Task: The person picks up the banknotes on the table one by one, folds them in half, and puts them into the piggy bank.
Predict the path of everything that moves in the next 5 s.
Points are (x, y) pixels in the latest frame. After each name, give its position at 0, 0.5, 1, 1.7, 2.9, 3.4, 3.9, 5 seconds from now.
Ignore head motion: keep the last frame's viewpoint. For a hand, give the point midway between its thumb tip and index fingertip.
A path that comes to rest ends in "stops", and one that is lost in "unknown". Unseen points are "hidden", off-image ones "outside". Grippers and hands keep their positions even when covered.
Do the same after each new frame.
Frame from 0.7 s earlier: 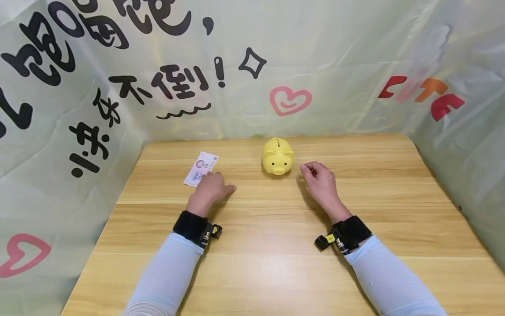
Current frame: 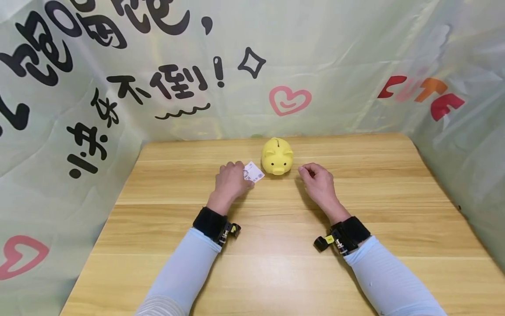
pale purple banknote: (245, 177) (243, 180) (244, 177) (274, 166) (274, 162) (274, 169) (275, 169) (276, 176)
left hand: (252, 179) (247, 179) (244, 172) (271, 162) (268, 161) (266, 163) (268, 163) (274, 165)
right hand: (305, 169) (305, 169) (308, 164) (284, 159) (289, 161) (290, 160) (289, 161) (284, 165)

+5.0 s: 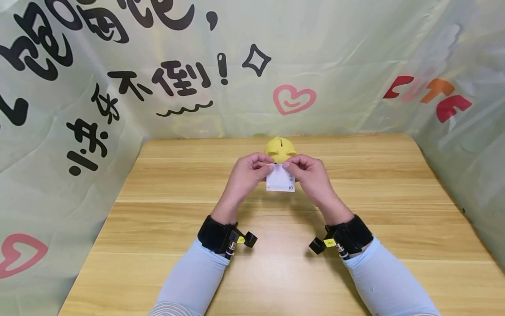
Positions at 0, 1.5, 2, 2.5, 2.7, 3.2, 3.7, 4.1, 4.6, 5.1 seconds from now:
pale purple banknote: (280, 176) (276, 161) (277, 161) (279, 166) (280, 166) (279, 174) (278, 175) (275, 170) (279, 162) (277, 164)

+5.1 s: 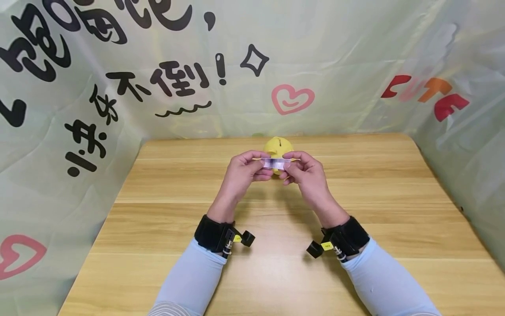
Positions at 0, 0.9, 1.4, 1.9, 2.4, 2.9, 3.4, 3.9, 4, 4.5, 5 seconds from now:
pale purple banknote: (275, 163) (277, 165) (276, 169) (277, 166) (285, 161) (293, 136) (289, 133) (283, 133) (282, 135) (282, 134) hidden
left hand: (272, 159) (277, 163) (281, 170) (275, 168) (277, 167) (278, 146) (287, 145) stops
right hand: (288, 161) (286, 163) (285, 168) (291, 166) (288, 160) (299, 131) (294, 129) (285, 130) (284, 133) (286, 132) (285, 141)

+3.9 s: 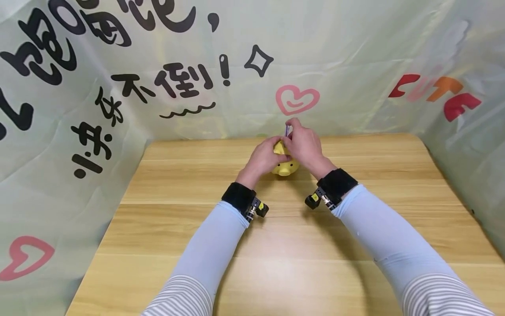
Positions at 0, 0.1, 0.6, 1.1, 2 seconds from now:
right hand: (290, 131) (289, 133) (290, 133) (289, 142) (290, 149)

